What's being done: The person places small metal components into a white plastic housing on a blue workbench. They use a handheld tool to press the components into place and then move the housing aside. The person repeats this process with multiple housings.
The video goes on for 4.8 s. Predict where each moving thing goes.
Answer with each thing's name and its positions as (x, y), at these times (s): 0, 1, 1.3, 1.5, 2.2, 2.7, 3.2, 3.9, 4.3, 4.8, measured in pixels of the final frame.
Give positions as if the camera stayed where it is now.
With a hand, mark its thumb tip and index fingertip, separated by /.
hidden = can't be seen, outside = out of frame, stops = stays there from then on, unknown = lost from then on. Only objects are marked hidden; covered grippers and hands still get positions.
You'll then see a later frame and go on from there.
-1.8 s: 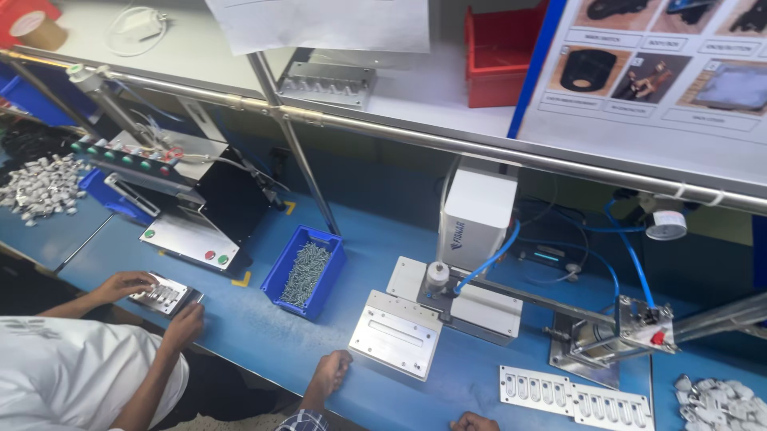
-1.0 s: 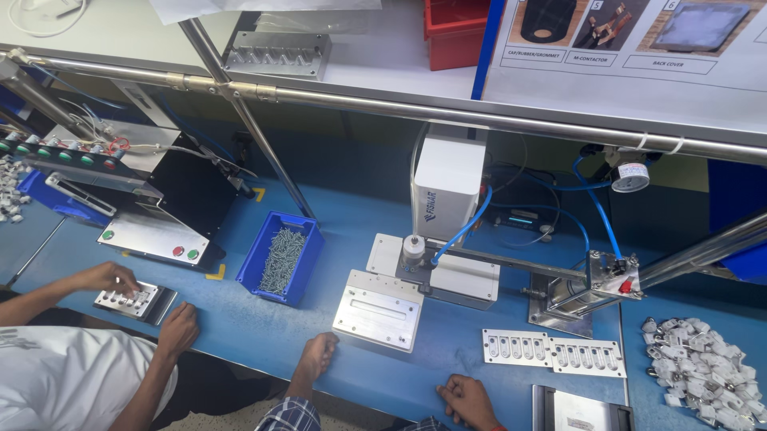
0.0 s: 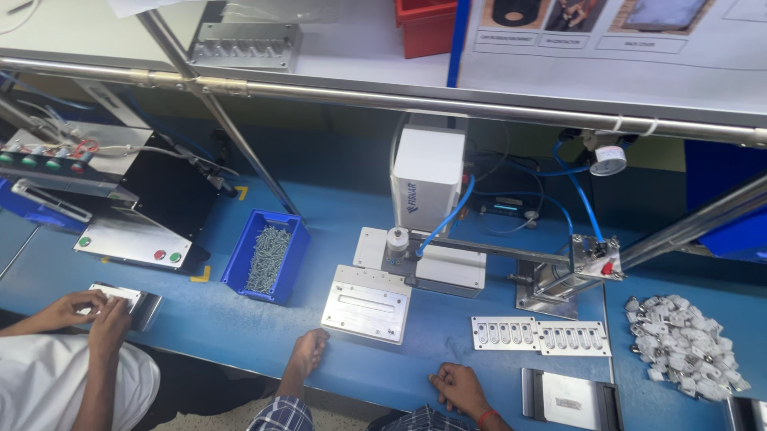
five-slot metal fixture plate: hidden (587, 425) (579, 420) (558, 417) (384, 344) (373, 326) stops
left hand: (325, 331)/(321, 341) (326, 349)/(319, 359) (322, 354)/(319, 361) (323, 355)/(319, 363) (332, 346)/(331, 356) stops
right hand: (430, 377)/(438, 387) (450, 429)/(451, 401) outside/(539, 388) (567, 429)/(558, 386) (385, 374)/(384, 308) (352, 349)/(352, 295) (413, 361)/(422, 306) (453, 306)/(458, 295) (460, 221)/(461, 197) (453, 409)/(450, 404)

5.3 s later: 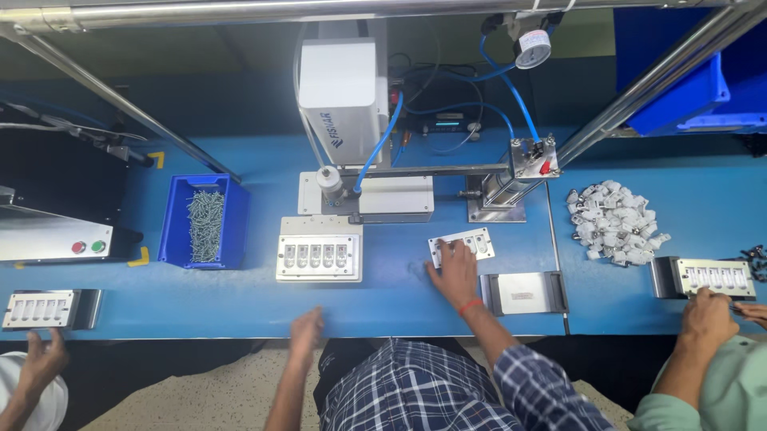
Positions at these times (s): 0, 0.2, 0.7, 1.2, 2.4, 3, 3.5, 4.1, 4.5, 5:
five-slot metal fixture plate: (461, 248) (461, 246) (497, 240) stops
five-slot metal fixture plate: (38, 309) (38, 309) (38, 309) (202, 280) (428, 247) stops
handful of small metal springs: hidden hidden (287, 322) (264, 305) (302, 307) (308, 315) (312, 312) (298, 302) (305, 296) (321, 298)
left hand: (319, 305)/(320, 319) (335, 317)/(336, 334) (287, 309)/(297, 302) (262, 290)/(277, 284) (305, 313)/(313, 306) (321, 316)/(324, 310) (316, 313)/(319, 308) (303, 299)/(313, 300) (312, 295)/(323, 295) (326, 299)/(337, 301)
right hand: (428, 264)/(441, 242) (427, 259)/(446, 235) (418, 273)/(424, 268) (308, 314)/(309, 291) (325, 311)/(326, 296) (310, 322)/(312, 314) (317, 318)/(317, 310) (366, 252)/(369, 243) (365, 251)/(369, 243) (327, 303)/(326, 293)

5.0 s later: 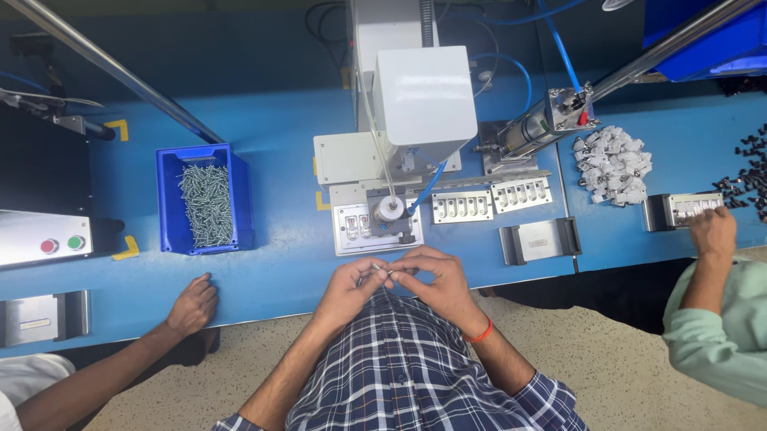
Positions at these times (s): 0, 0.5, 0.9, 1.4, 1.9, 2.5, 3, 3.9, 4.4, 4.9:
handful of small metal springs: (379, 271) (347, 262) (350, 269) (392, 274) (383, 273) (319, 277) (329, 278) (334, 276) (298, 264) (294, 268)
left hand: (386, 271)/(395, 272) (349, 258)/(363, 257) (353, 263)/(367, 268) (395, 275)/(394, 278) (387, 277)/(385, 272) (330, 280)/(328, 260) (338, 282)/(338, 262) (339, 276)/(337, 257) (301, 261)/(289, 244) (305, 264)/(297, 255)
right hand: (396, 276)/(392, 266) (426, 220)/(428, 212) (414, 220)/(415, 214) (399, 272)/(396, 260) (391, 274)/(391, 266) (436, 224)/(439, 217) (417, 220)/(418, 214) (339, 281)/(339, 270) (346, 236)/(344, 228) (336, 227)/(334, 218)

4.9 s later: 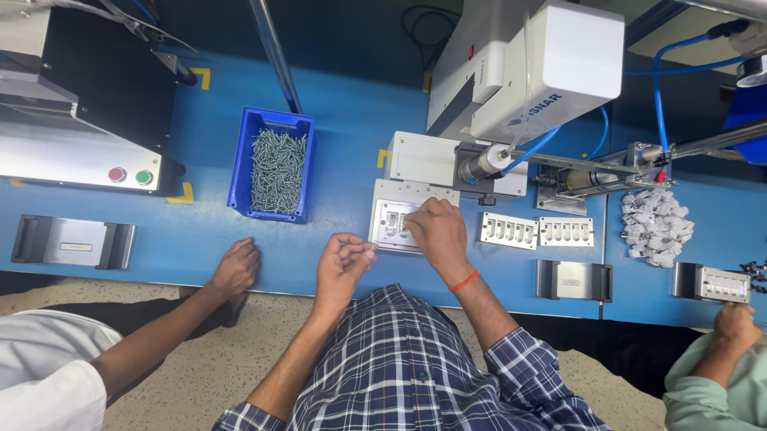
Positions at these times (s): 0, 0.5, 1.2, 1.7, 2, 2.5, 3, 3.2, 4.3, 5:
five-slot metal fixture plate: (413, 226) (413, 226) (413, 226) (414, 222) (325, 218) (274, 185) (235, 177) (54, 245) stops
five-slot metal fixture plate: (724, 285) (724, 285) (724, 285) (724, 285) (724, 285) (724, 285) (580, 285) (578, 286) (410, 228) (415, 232)
handful of small metal springs: (357, 254) (389, 253) hidden hidden hidden hidden hidden hidden hidden hidden
left hand: (369, 253)/(362, 242) (392, 253)/(386, 248) (364, 250)/(355, 233) (378, 262)/(372, 243) (328, 235)/(319, 216) (266, 190)/(270, 182) (290, 217)/(282, 219) (354, 245)/(348, 237) (379, 238)/(369, 226) (368, 276)/(361, 265)
right hand: (407, 224)/(407, 215) (404, 257)/(399, 248) (394, 223)/(399, 214) (416, 250)/(411, 199) (333, 255)/(326, 200) (423, 286)/(421, 262) (579, 301)/(569, 257) (577, 297)/(577, 265) (408, 258)/(409, 207) (508, 113)/(513, 82)

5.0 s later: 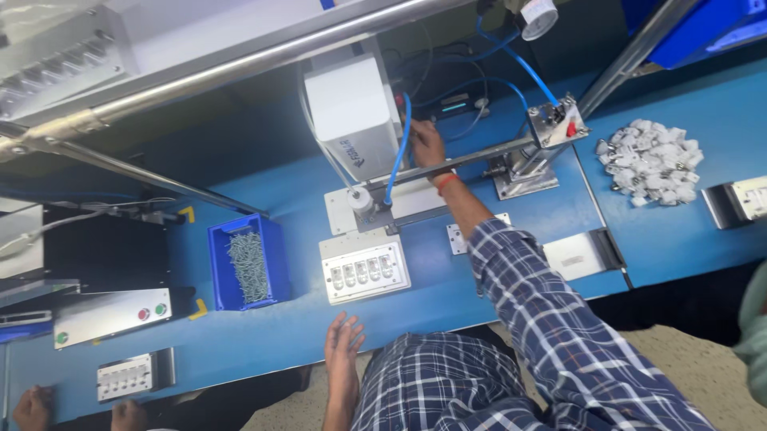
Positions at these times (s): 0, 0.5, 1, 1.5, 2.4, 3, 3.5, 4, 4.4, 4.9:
five-slot metal fixture plate: (477, 233) (481, 234) (558, 206) stops
left hand: (345, 325)/(344, 315) (344, 323)/(345, 315) (322, 326)/(325, 319) (258, 275)/(251, 265) (261, 264)/(253, 255) (249, 262)/(251, 259) (244, 265)/(255, 260) (247, 270)/(248, 261) (241, 267)/(250, 266) (238, 267)/(250, 260)
right hand: (408, 130)/(396, 105) (446, 247)/(452, 228) (512, 217)/(523, 210) (448, 301)/(442, 303) (447, 286)/(444, 299) stops

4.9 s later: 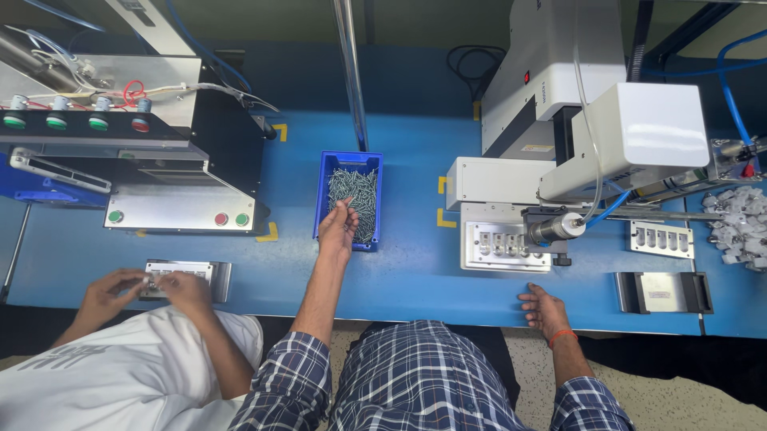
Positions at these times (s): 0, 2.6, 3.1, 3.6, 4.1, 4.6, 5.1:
handful of small metal springs: (345, 213) hidden hidden hidden (468, 300) (515, 306) (548, 311)
left hand: (343, 202)/(351, 199) (188, 224)/(185, 224) (187, 227)/(185, 228) (347, 247)/(350, 247) (480, 301)/(483, 297) (530, 306)/(533, 304) (557, 306)/(564, 311)

